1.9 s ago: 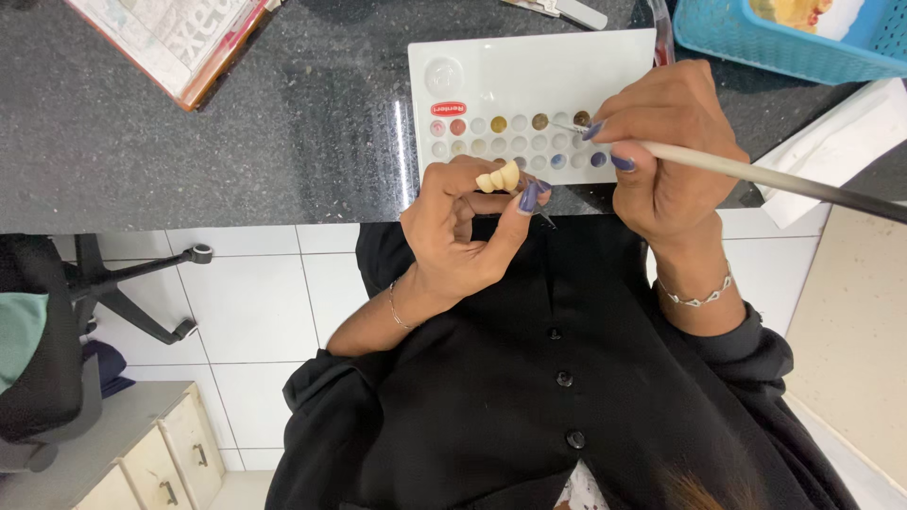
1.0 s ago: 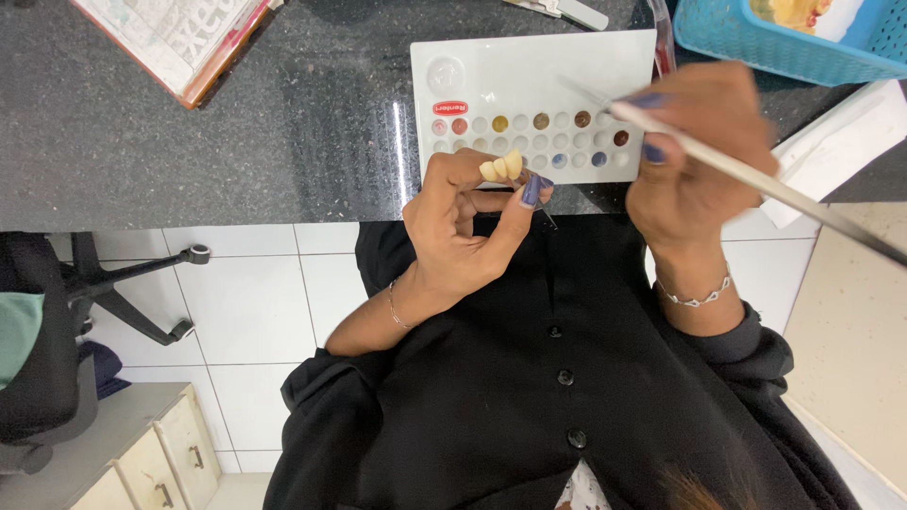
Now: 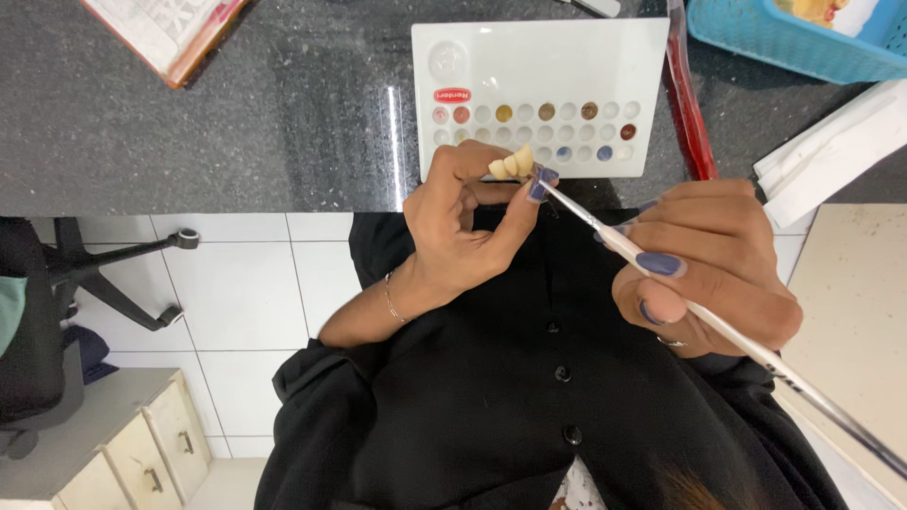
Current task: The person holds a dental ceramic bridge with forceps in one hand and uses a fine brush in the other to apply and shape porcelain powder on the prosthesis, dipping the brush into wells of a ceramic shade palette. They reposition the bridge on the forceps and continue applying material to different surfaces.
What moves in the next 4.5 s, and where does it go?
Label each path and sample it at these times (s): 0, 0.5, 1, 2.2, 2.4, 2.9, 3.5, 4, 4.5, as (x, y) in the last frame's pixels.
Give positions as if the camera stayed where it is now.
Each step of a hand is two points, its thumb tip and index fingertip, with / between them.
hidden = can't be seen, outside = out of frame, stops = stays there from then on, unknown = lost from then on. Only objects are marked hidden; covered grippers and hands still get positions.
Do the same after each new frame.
fine white-handled brush: (720, 326) (723, 320) (733, 147) (741, 284) (728, 301) (718, 299) (720, 315) (707, 335) (695, 325)
right hand: (639, 315)/(676, 275) (655, 282)/(647, 254) (675, 144)/(681, 118) (685, 279)/(714, 247) (682, 280)/(693, 257) (660, 276)/(668, 247) (652, 273)/(667, 261) (689, 333)/(676, 299) (660, 327)/(644, 295)

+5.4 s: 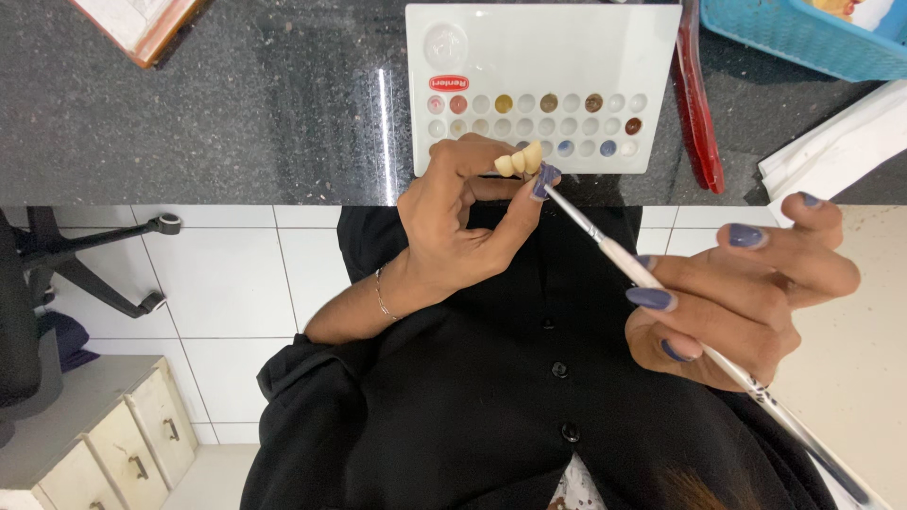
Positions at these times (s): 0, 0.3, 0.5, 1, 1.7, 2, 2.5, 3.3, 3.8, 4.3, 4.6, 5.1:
fine white-handled brush: (701, 341) (691, 333) (691, 332) (687, 333) (690, 320) (683, 318) (682, 317) (682, 303) (694, 311) (698, 341) (693, 338) (692, 319)
right hand: (661, 318)/(656, 286) (654, 327)/(645, 290) (665, 337)/(654, 297) (656, 338)/(647, 295) (663, 325)/(653, 288) (650, 322)/(639, 286) (654, 344)/(641, 293) (652, 340)/(638, 285) (671, 315)/(653, 281) (653, 337)/(642, 288) (659, 327)/(647, 290) (665, 331)/(653, 288)

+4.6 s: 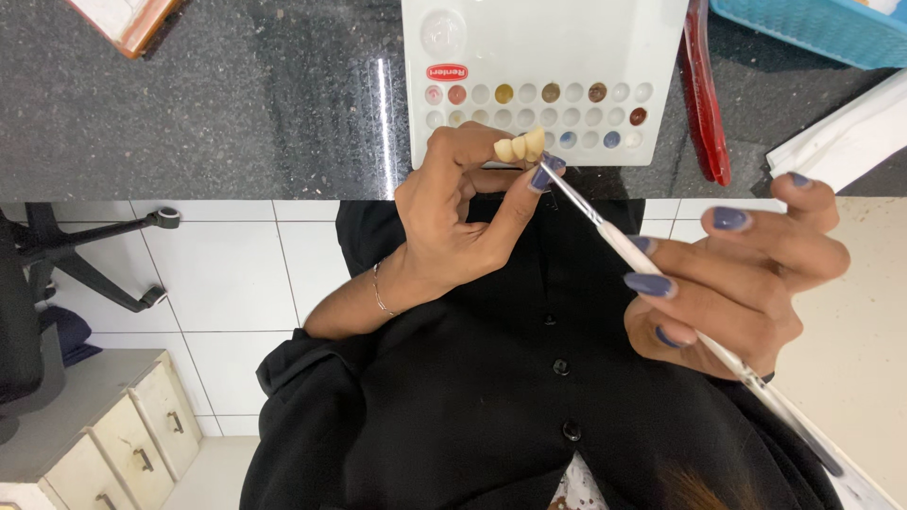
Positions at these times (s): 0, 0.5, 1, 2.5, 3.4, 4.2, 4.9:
ceramic dental bridge: (520, 147) (522, 147) (520, 151) (481, 139) (513, 143) (541, 150) (537, 156)
metal forceps: (544, 183) (543, 184) (544, 185) (529, 201) (542, 192) (547, 181) (545, 184)
fine white-handled brush: (697, 333) (696, 314) (700, 317) (732, 202) (759, 219) (719, 316) (739, 308)
left hand: (536, 170)/(507, 148) (538, 168)/(508, 149) (537, 171)/(507, 151) (515, 178)/(489, 158) (529, 172)/(508, 148) (546, 173)/(517, 158) (542, 176)/(514, 162)
right hand: (662, 322)/(650, 285) (668, 326)/(657, 283) (682, 343)/(674, 297) (712, 207)/(707, 171) (745, 259)/(786, 230) (724, 347)/(751, 316) (809, 364)/(770, 320)

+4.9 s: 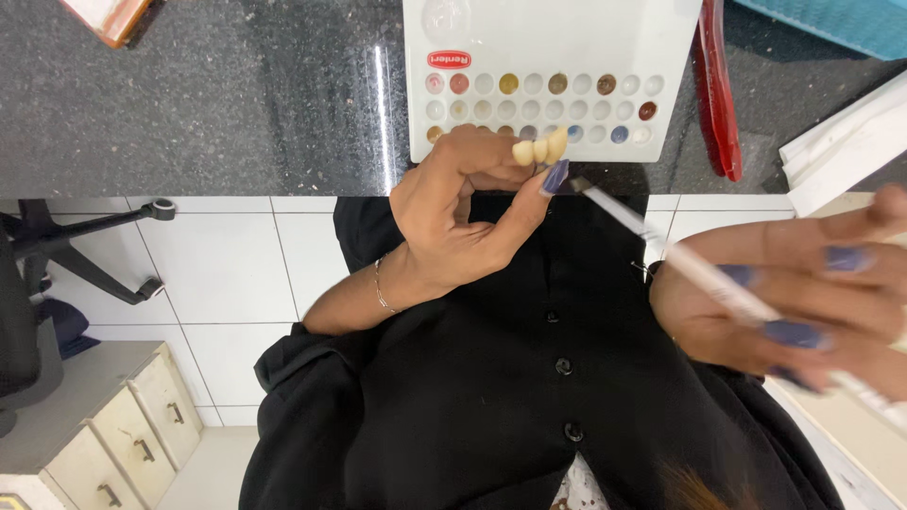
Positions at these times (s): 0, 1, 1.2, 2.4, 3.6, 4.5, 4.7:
ceramic dental bridge: (540, 149) (518, 158) (528, 147) (544, 140) (552, 141) stops
fine white-handled brush: (744, 305) (732, 187) (770, 215) (732, 319) (728, 322) stops
right hand: (815, 361)/(776, 317) (684, 183)/(703, 143) (814, 272)/(798, 217) (768, 346)/(761, 316) (744, 358)/(742, 320) (751, 362)/(753, 326) (727, 355)/(733, 326)

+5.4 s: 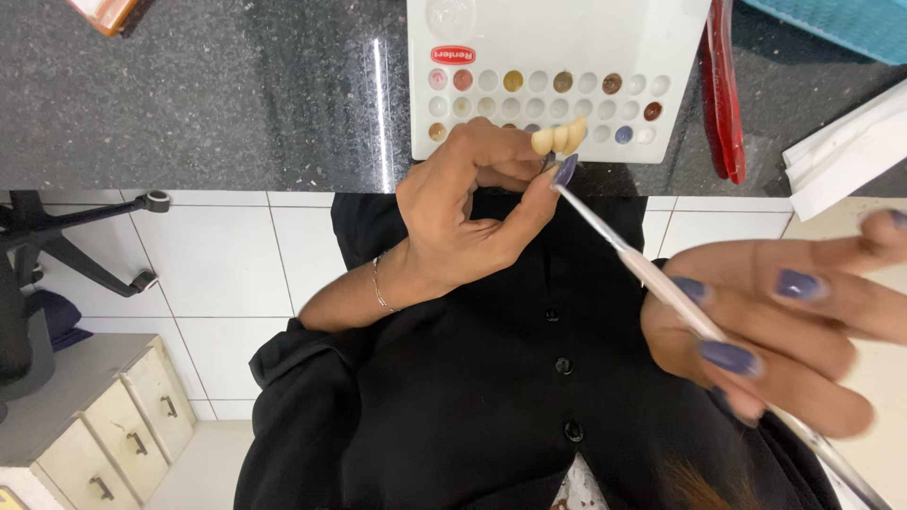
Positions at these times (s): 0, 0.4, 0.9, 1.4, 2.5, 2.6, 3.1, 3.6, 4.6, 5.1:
ceramic dental bridge: (560, 137) (578, 129) (579, 133) (600, 124) (599, 125) (599, 126) (600, 126) (597, 125) (573, 125) (576, 123)
metal forceps: (548, 164) (551, 164) (552, 165) (538, 183) (537, 185) (536, 185) (537, 186) (535, 187) (540, 172) (541, 172)
fine white-handled brush: (723, 344) (724, 323) (716, 325) (718, 325) (722, 326) (723, 331) (728, 328) (737, 330) (710, 307) (707, 303)
left hand: (553, 169)/(525, 153) (559, 164)/(538, 149) (558, 165)/(541, 150) (566, 154)/(546, 151) (563, 158)/(547, 155) (560, 158)/(543, 155) (562, 159)/(546, 156) (565, 157)/(544, 154) (550, 162)/(534, 153) (554, 159)/(535, 154)
right hand: (758, 394)/(749, 351) (731, 382)/(730, 331) (710, 390)/(708, 344) (747, 418)/(760, 367) (723, 380)/(737, 339) (738, 389)/(747, 347) (753, 389)/(760, 343) (757, 380)/(770, 331) (711, 336)/(715, 304) (706, 345)/(715, 316)

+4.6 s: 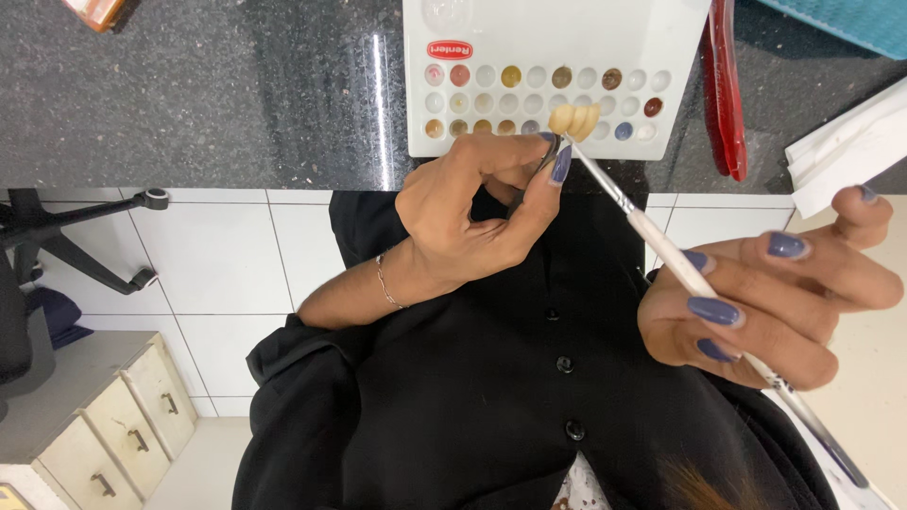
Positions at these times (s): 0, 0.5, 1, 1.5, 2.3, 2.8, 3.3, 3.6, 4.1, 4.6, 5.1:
ceramic dental bridge: (574, 120) (576, 119) (577, 119) (571, 119) (467, 153) outside outside outside (556, 130) stops
metal forceps: (540, 169) (541, 168) (536, 176) (531, 172) (488, 207) (354, 104) (375, 101) (376, 101) (520, 181) stops
fine white-handled brush: (711, 305) (708, 301) (720, 301) (877, 233) (504, 55) outside outside outside (732, 321) (678, 318) (688, 336)
folded white paper tissue: (849, 143) (849, 143) (849, 143) (868, 129) outside outside stops
left hand: (550, 158)/(534, 149) (554, 155)/(535, 150) (554, 157)/(534, 148) (549, 153)/(532, 144) (481, 174)/(450, 159) (318, 19)/(294, 28) (348, 23)/(328, 36) (355, 26)/(333, 40) (540, 158)/(514, 154) stops
right hand: (713, 334)/(717, 301) (707, 342)/(716, 313) (712, 350)/(716, 314) (801, 202)/(830, 220) outside outside outside outside (719, 347)/(712, 290) (656, 335)/(662, 298) (660, 339)/(668, 295)

